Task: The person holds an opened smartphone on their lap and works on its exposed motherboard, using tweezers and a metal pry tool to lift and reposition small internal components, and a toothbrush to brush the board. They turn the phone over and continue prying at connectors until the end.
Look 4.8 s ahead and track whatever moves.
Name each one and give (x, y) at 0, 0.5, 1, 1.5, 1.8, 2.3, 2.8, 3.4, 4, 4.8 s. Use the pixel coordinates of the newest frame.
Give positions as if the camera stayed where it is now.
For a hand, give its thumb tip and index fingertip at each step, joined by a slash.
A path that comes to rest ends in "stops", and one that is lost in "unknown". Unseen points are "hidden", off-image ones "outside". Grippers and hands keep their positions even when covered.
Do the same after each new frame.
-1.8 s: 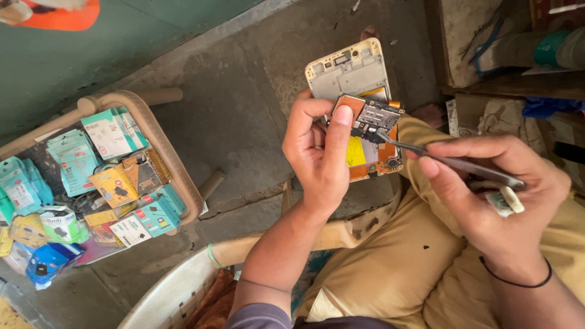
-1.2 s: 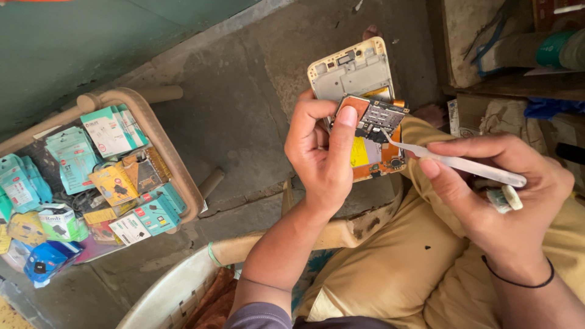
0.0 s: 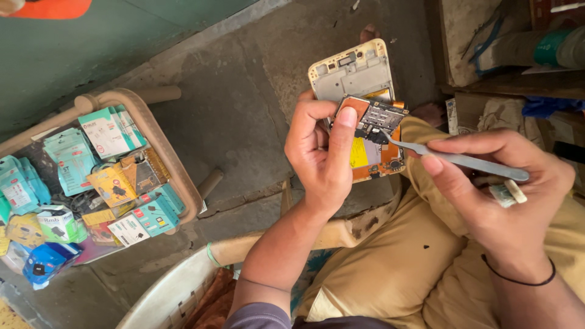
curved metal tweezers: (456, 159) (465, 153) (462, 169) (452, 164) (450, 165) (454, 166) (453, 164) (461, 165) (454, 170) (432, 177)
white toothbrush: (512, 192) (517, 191) (517, 211) (504, 205) (502, 207) (507, 205) (506, 205) (511, 204) (498, 213) (479, 226)
right hand: (431, 156)/(447, 142) (439, 144)/(454, 136) (434, 160)/(453, 144) (429, 154)/(446, 142) (427, 156)/(444, 147) (429, 154)/(447, 144) (429, 155)/(446, 145) (434, 155)/(451, 145) (435, 160)/(451, 146) (427, 166)/(437, 156)

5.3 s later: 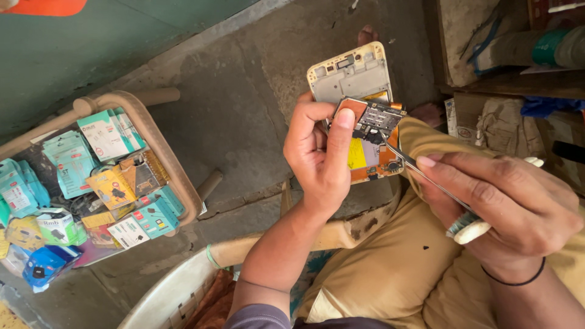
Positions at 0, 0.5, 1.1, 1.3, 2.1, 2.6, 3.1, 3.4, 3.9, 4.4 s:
opened smartphone: (355, 104) (356, 104) (358, 105) (358, 106) (361, 107) (362, 106) (365, 109) stops
black and copper phone motherboard: (368, 120) (369, 120) (371, 121) (372, 121) (374, 123) (374, 122) (376, 127) stops
curved metal tweezers: (427, 177) (427, 178) (427, 180) (425, 179) (425, 178) (476, 158) (402, 175) (401, 170) stops
white toothbrush: (474, 228) (473, 229) (474, 232) (469, 230) (472, 228) (533, 217) (462, 232) (461, 226) stops
right hand: (426, 169)/(433, 159) (425, 167)/(432, 159) (424, 170)/(431, 161) (420, 168)/(429, 159) (423, 164)/(428, 157) (468, 158)/(480, 150) (416, 176)/(417, 164) (411, 173)/(412, 159) (417, 173)/(415, 160) (416, 171)/(416, 156)

